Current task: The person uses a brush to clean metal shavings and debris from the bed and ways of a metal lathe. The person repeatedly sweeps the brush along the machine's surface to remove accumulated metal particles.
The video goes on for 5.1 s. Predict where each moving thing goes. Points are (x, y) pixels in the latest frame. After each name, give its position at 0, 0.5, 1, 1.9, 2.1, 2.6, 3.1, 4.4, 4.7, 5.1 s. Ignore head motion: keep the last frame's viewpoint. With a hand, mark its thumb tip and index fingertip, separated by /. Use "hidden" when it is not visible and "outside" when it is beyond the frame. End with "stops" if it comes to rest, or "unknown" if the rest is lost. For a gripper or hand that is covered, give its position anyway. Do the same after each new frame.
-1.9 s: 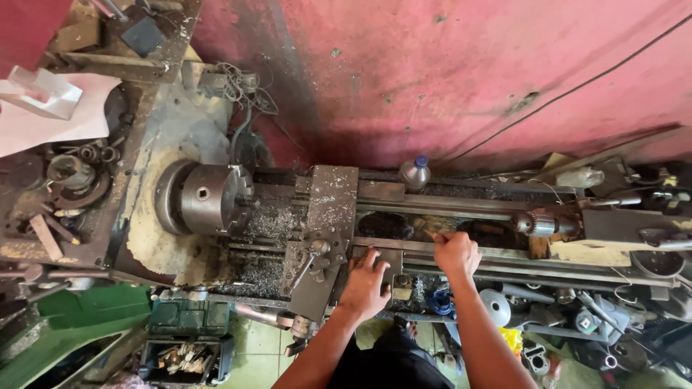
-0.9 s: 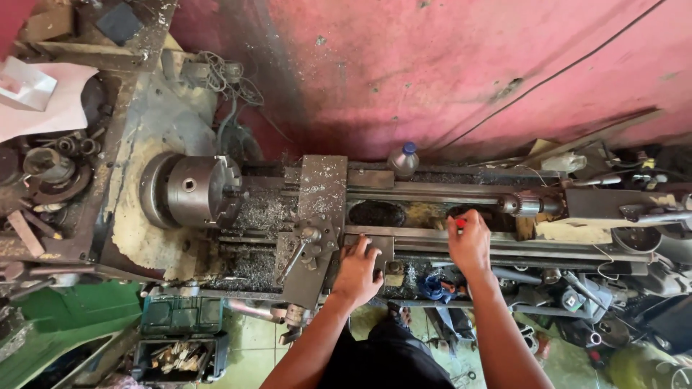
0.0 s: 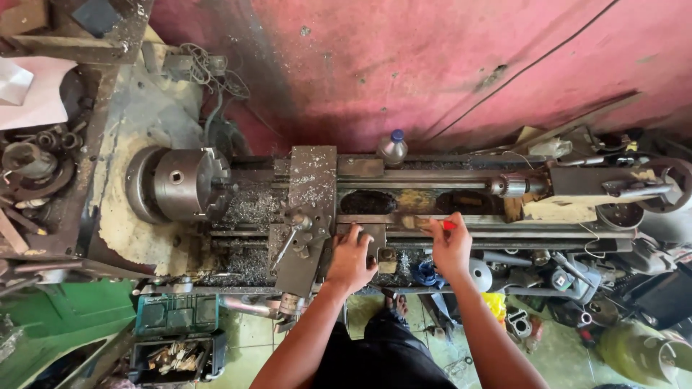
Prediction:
small paintbrush with red-tipped wooden handle: (428, 225) (432, 227) (424, 223) (435, 223) (436, 229) (404, 229) (407, 222) (400, 238) (408, 235) (368, 250)
left hand: (374, 264)/(372, 245) (374, 264)/(372, 245) (373, 264)/(371, 246) (399, 273)/(393, 260) (393, 281)/(383, 252) (399, 297)/(393, 264) (388, 297)/(398, 283) (376, 305)/(378, 290) (367, 292)/(353, 260) (380, 318)/(383, 299)
right hand: (432, 223)/(439, 230) (423, 227)/(434, 232) (426, 219)/(434, 226) (440, 219)/(447, 227) (445, 224)/(453, 236) (410, 222)/(419, 231) (413, 216)/(422, 225) (406, 234)/(411, 241) (415, 230)/(422, 240) (370, 241)/(380, 247)

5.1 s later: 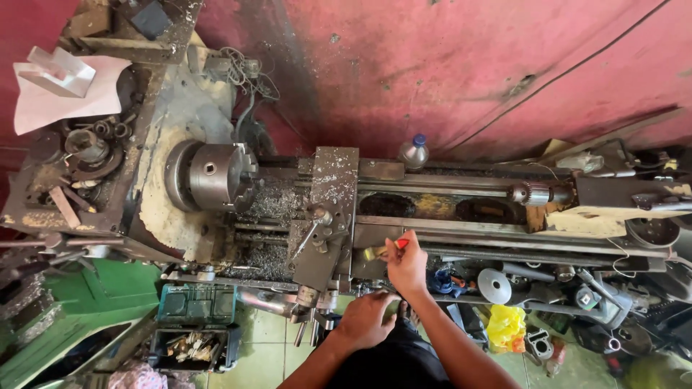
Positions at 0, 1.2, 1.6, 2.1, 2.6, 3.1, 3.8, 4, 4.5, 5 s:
small paintbrush with red-tipped wooden handle: (386, 250) (401, 224) (395, 275) (395, 233) (398, 272) (399, 226) (412, 239) (442, 225) (434, 239) (434, 234)
left hand: (394, 317)/(399, 300) (390, 309)/(393, 297) (390, 309)/(390, 301) (389, 311)/(390, 303) (386, 314)/(384, 309) stops
right hand: (389, 241)/(398, 248) (400, 218)/(409, 228) (400, 263)/(409, 267) (400, 224)/(403, 228) (402, 261)/(406, 269) (400, 220)/(409, 227) (418, 231)/(422, 235) (448, 216)/(453, 224) (445, 228)/(452, 234) (446, 223)/(451, 231)

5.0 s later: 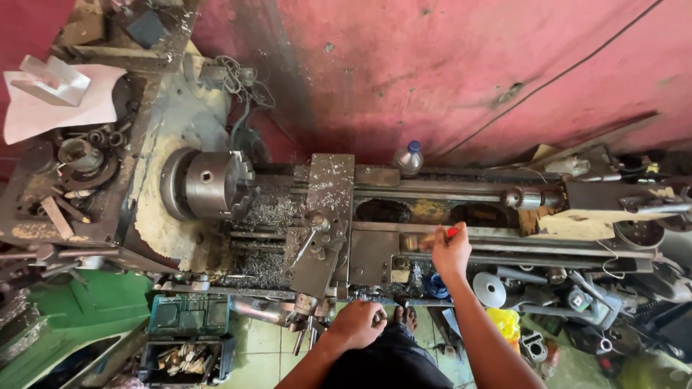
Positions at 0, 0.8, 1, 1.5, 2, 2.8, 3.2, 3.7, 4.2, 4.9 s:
small paintbrush with red-tipped wooden handle: (429, 239) (436, 229) (427, 243) (432, 231) (431, 252) (440, 230) (425, 231) (465, 238) (440, 233) (465, 225)
left hand: (384, 323)/(383, 320) (387, 325)/(385, 322) (387, 327)/(387, 324) (389, 325)/(388, 323) (390, 321)/(388, 318) (391, 321)/(389, 319) (396, 303)/(396, 297) (401, 245)/(382, 235) (409, 250)/(405, 235) (400, 249)/(399, 230)
right hand: (441, 228)/(446, 236) (443, 225)/(449, 230) (435, 233)/(438, 237) (444, 226)/(448, 235) (441, 245)/(446, 250) (443, 223)/(449, 226) (429, 224)/(434, 229) (480, 238)/(489, 244) (441, 227)/(449, 232) (454, 225)/(464, 226)

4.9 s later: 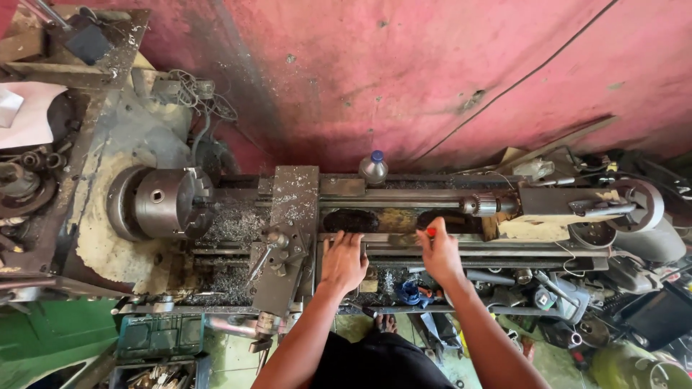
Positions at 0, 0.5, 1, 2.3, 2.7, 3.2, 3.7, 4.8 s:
small paintbrush with red-tipped wooden handle: (425, 232) (413, 243) (412, 240) (432, 230) (448, 231) (388, 226) (440, 229) (346, 230)
left hand: (363, 259)/(362, 239) (362, 268)/(356, 246) (361, 275)/(355, 254) (360, 277)/(355, 255) (360, 272)/(353, 254) (359, 273)/(353, 253) (363, 283)/(362, 262) (355, 320)/(363, 310)
right hand: (415, 233)/(425, 234) (405, 243)/(412, 242) (411, 239)/(408, 234) (435, 228)/(432, 225) (446, 228)/(447, 230) (393, 220)/(392, 222) (438, 223)/(441, 223) (349, 236)/(343, 227)

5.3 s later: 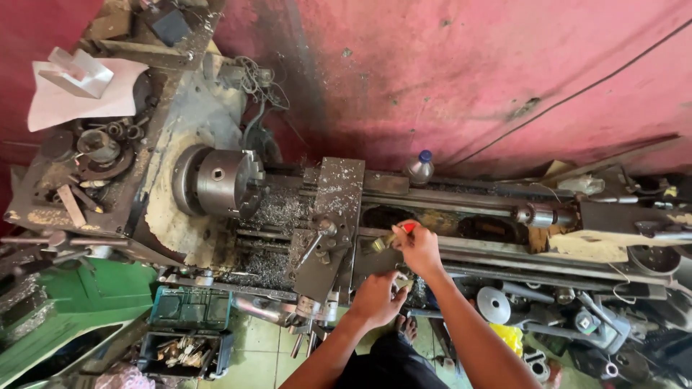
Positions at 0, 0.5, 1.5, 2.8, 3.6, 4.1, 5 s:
small paintbrush with red-tipped wooden handle: (393, 237) (439, 234) (404, 256) (392, 266) (399, 242) (362, 277) (373, 279)
left hand: (406, 290)/(398, 285) (422, 283)/(410, 266) (414, 323)/(412, 312) (396, 308)/(394, 306) (375, 311)/(341, 270) (364, 328)/(352, 310) (378, 343)/(370, 332)
right hand: (395, 229)/(396, 231) (447, 228)/(446, 231) (407, 249)/(407, 251) (394, 266)/(390, 265) (404, 238)/(404, 238) (361, 275)/(363, 273) (378, 268)/(378, 271)

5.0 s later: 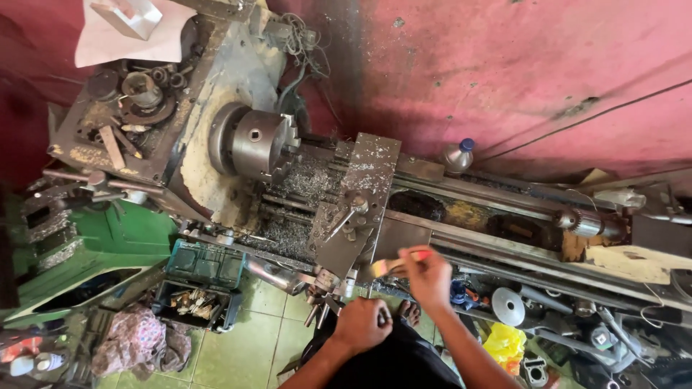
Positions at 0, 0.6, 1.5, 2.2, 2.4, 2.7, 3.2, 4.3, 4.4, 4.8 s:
small paintbrush with red-tipped wooden handle: (398, 263) (410, 251) (403, 252) (417, 226) (417, 224) (398, 259) (392, 242) (400, 231) (400, 224) (400, 225)
left hand: (393, 326)/(385, 314) (383, 311)/(355, 265) (383, 311)/(366, 265) (386, 319)/(381, 308) (392, 312)/(381, 309) (391, 309)/(380, 307) (386, 298)/(374, 285) (393, 294)/(371, 257) (393, 297)/(378, 259) (394, 296)/(386, 262)
right hand: (404, 253)/(403, 255) (409, 248)/(412, 246) (409, 244)/(409, 247) (422, 219)/(423, 222) (421, 215)/(421, 218) (400, 243)/(403, 245) (395, 230)/(398, 232) (401, 220)/(408, 223) (398, 214)/(407, 215) (403, 212)/(407, 213)

